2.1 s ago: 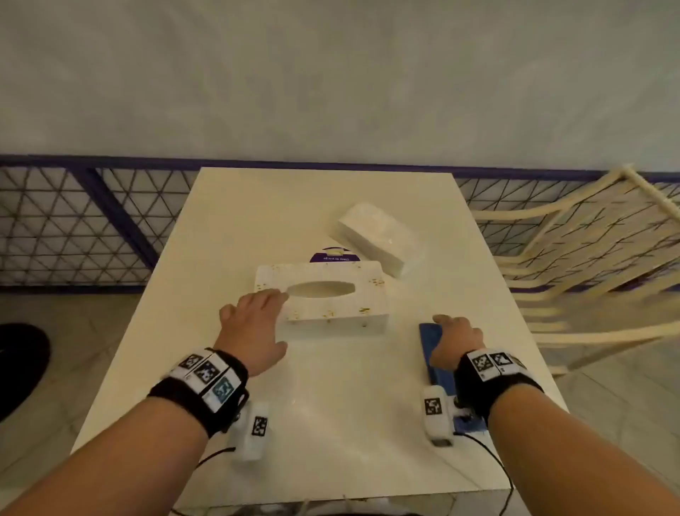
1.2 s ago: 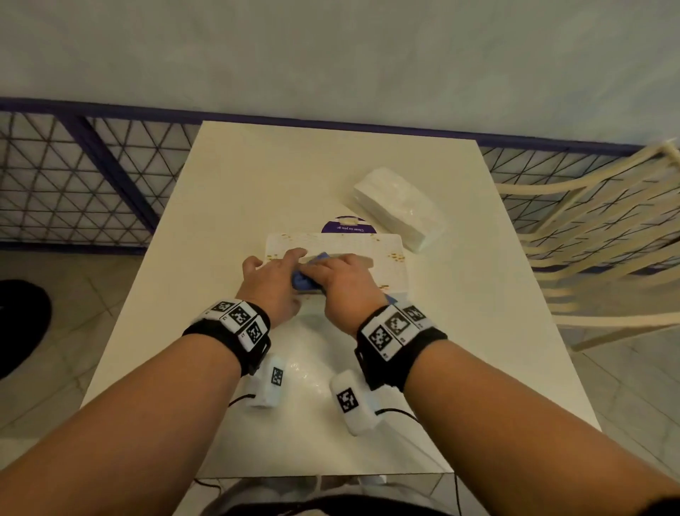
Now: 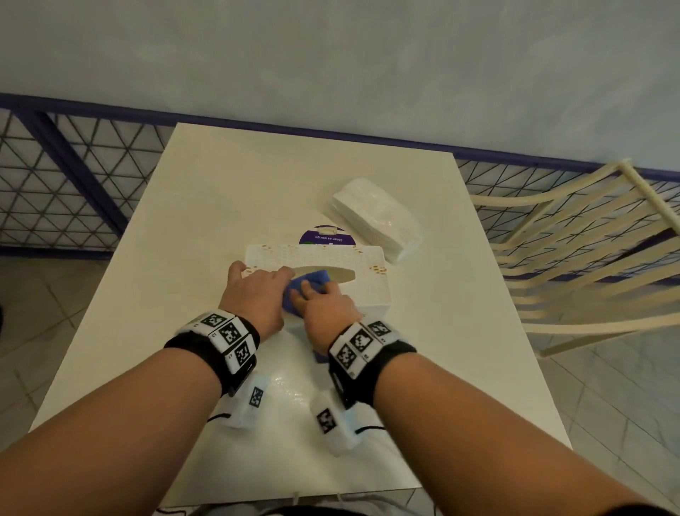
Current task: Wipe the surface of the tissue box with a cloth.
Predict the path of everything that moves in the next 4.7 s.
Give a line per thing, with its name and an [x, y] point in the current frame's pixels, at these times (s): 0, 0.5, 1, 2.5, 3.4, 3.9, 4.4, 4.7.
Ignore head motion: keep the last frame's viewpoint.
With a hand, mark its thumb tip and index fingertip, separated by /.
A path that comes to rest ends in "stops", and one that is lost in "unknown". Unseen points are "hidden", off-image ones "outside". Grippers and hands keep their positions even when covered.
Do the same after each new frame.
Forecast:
white tissue box: [317, 277] [301, 286] [293, 277] [313, 283] [308, 268] [309, 271] [313, 269] [321, 301]
blue cloth: [307, 289] [413, 306] [360, 279] [424, 311] [346, 305] [345, 303] [337, 284] [379, 311]
left hand: [276, 306]/[292, 276] [269, 307]/[293, 270] [368, 323]/[333, 300] [300, 357]/[318, 295] [343, 330]/[327, 295] [343, 332]/[325, 295] [340, 332]/[323, 300] [296, 359]/[298, 320]
right hand: [312, 328]/[296, 287] [426, 330]/[416, 287] [358, 310]/[342, 271] [430, 298]/[402, 272] [349, 324]/[336, 316] [349, 327]/[335, 307] [337, 297]/[331, 284] [377, 294]/[375, 301]

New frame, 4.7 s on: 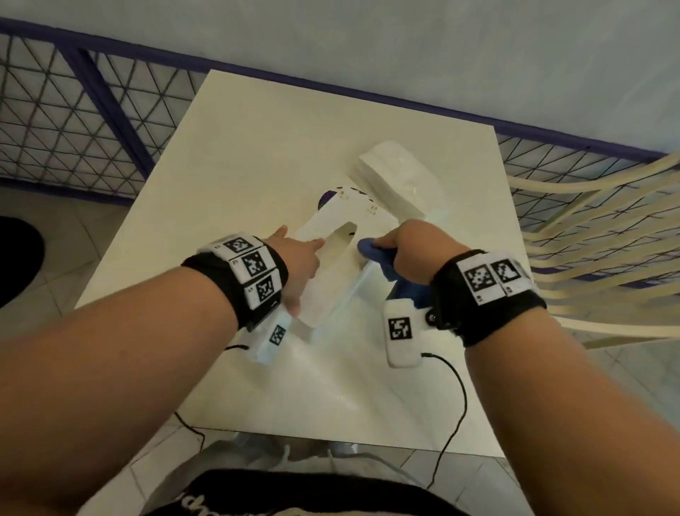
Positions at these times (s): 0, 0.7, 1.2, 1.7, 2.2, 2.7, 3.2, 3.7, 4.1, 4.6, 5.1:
white tissue box: [334, 256] [337, 238] [337, 242] [311, 261] [306, 256] stops
blue cloth: [391, 271] [368, 249] [371, 236] [389, 257] [363, 245] [343, 237] [361, 256] [362, 268] [365, 269] [374, 267] [378, 300]
left hand: [302, 309]/[309, 273] [348, 281]/[331, 253] [348, 283]/[329, 255] [333, 298]/[328, 239] [333, 296]/[325, 227] [337, 296]/[320, 222] [337, 290]/[316, 221] [336, 289]/[321, 227] [337, 289]/[320, 234] [336, 287]/[319, 230] [339, 283]/[320, 237]
right hand: [391, 255]/[388, 263] [354, 267]/[356, 245] [366, 266]/[359, 233] [394, 250]/[385, 239] [345, 266]/[345, 249] [326, 272]/[321, 248] [359, 280]/[344, 251] [356, 311]/[339, 256] [362, 308]/[352, 259] [368, 283]/[366, 259] [379, 297]/[368, 285]

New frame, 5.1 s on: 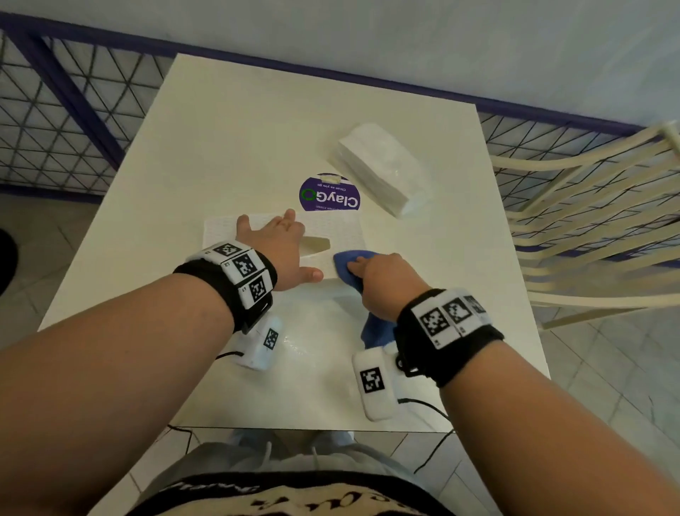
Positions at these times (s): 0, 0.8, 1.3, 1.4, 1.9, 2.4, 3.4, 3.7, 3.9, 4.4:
white tissue box: [285, 249] [317, 216] [323, 243] [320, 242] [318, 225] [333, 231] [298, 225] [258, 221] [270, 190] [298, 184]
blue cloth: [363, 287] [388, 249] [363, 205] [354, 209] [346, 204] [371, 185] [347, 208] [332, 197] [355, 182] [340, 202]
left hand: [323, 271]/[302, 226] [291, 213]/[287, 229] [306, 223]/[318, 219] [305, 219]/[315, 220] [307, 203]/[322, 206] [326, 209]/[331, 205] [324, 239]/[314, 175] [319, 231]/[299, 144] [291, 214]/[288, 137] [308, 217]/[287, 161]
right hand: [364, 283]/[352, 272] [414, 225]/[407, 189] [355, 200]/[355, 159] [344, 211]/[344, 168] [334, 206]/[339, 164] [358, 177]/[368, 143] [359, 154]/[361, 152] [349, 141]/[351, 137] [396, 125]/[384, 114] [346, 137]/[369, 113]

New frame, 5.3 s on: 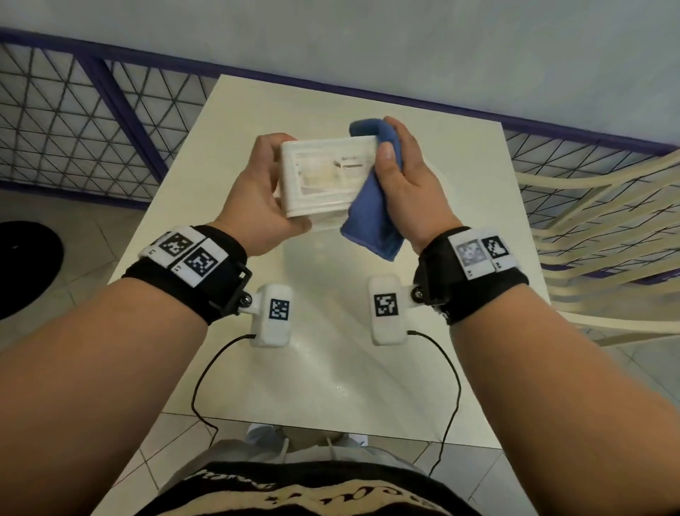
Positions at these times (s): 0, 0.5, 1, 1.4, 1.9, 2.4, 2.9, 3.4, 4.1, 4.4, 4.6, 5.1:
white tissue box: [327, 179] [311, 177] [333, 195] [334, 196] [368, 209] [356, 213] [348, 216] [326, 212] [314, 207] [331, 191] [331, 194] [327, 199]
blue cloth: [373, 197] [333, 175] [396, 189] [391, 194] [323, 212] [347, 214] [371, 217] [408, 221] [348, 200] [391, 212] [385, 219] [382, 221]
left hand: [315, 220]/[296, 151] [329, 213]/[314, 118] [284, 240]/[270, 175] [286, 243]/[271, 175] [308, 250]/[292, 193] [306, 252]/[292, 197] [300, 258]/[289, 199] [268, 255]/[266, 188] [339, 236]/[328, 163] [318, 229]/[306, 163] [321, 232]/[312, 168] [316, 237]/[300, 174]
right hand: [373, 149]/[372, 123] [315, 196]/[318, 124] [384, 186]/[398, 153] [376, 186]/[385, 150] [300, 220]/[303, 175] [327, 206]/[334, 169] [355, 209]/[356, 175] [376, 254]/[408, 173] [319, 243]/[330, 165] [385, 203]/[397, 163] [370, 200]/[394, 162] [389, 186]/[393, 157]

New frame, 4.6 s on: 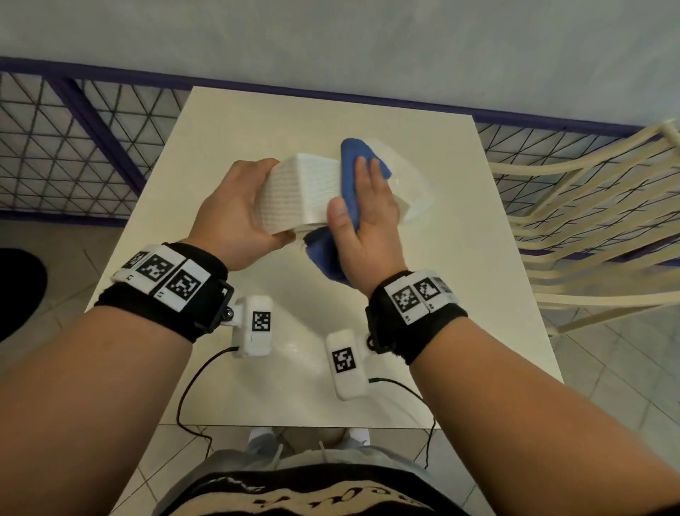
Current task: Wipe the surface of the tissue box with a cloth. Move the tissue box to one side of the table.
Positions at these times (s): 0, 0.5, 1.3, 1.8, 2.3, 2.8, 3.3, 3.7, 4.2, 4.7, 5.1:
white tissue box: [303, 194] [300, 199] [316, 200] [279, 240] [283, 235] [273, 231] [286, 232] [291, 232] [293, 231] [292, 231] [290, 204]
blue cloth: [348, 211] [349, 214] [391, 217] [430, 306] [437, 300] [417, 345] stops
left hand: [297, 232]/[282, 169] [292, 237]/[271, 176] [304, 236]/[287, 158] [313, 279]/[331, 237] [297, 281]/[331, 240] [273, 309]/[274, 292] [302, 303]/[297, 272] [307, 298]/[300, 276] [301, 295]/[301, 279] [294, 300]/[300, 283] [252, 312]/[268, 289]
right hand: [338, 195]/[361, 158] [358, 181]/[361, 153] [396, 197]/[411, 172] [426, 307]/[425, 265] [417, 325]/[409, 282] [295, 271]/[289, 196] [311, 277]/[286, 199] [315, 274]/[292, 194] [316, 271]/[287, 198] [315, 268]/[284, 197] [318, 236]/[293, 162]

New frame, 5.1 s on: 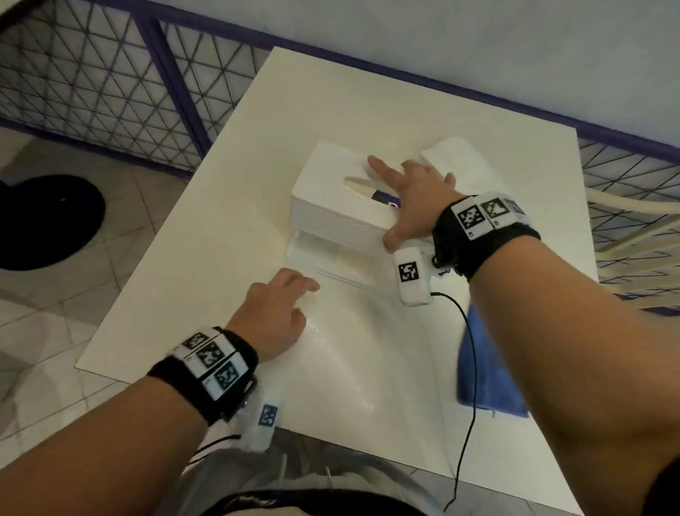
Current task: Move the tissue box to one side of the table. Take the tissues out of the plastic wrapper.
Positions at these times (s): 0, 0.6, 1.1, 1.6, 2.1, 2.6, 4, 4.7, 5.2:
white tissue box: [361, 202] [337, 176] [319, 157] stops
plastic-wrapped tissue pack: [465, 167] [465, 167] [465, 167] [409, 194] [333, 232] [223, 285] [202, 327] [212, 326] [203, 322]

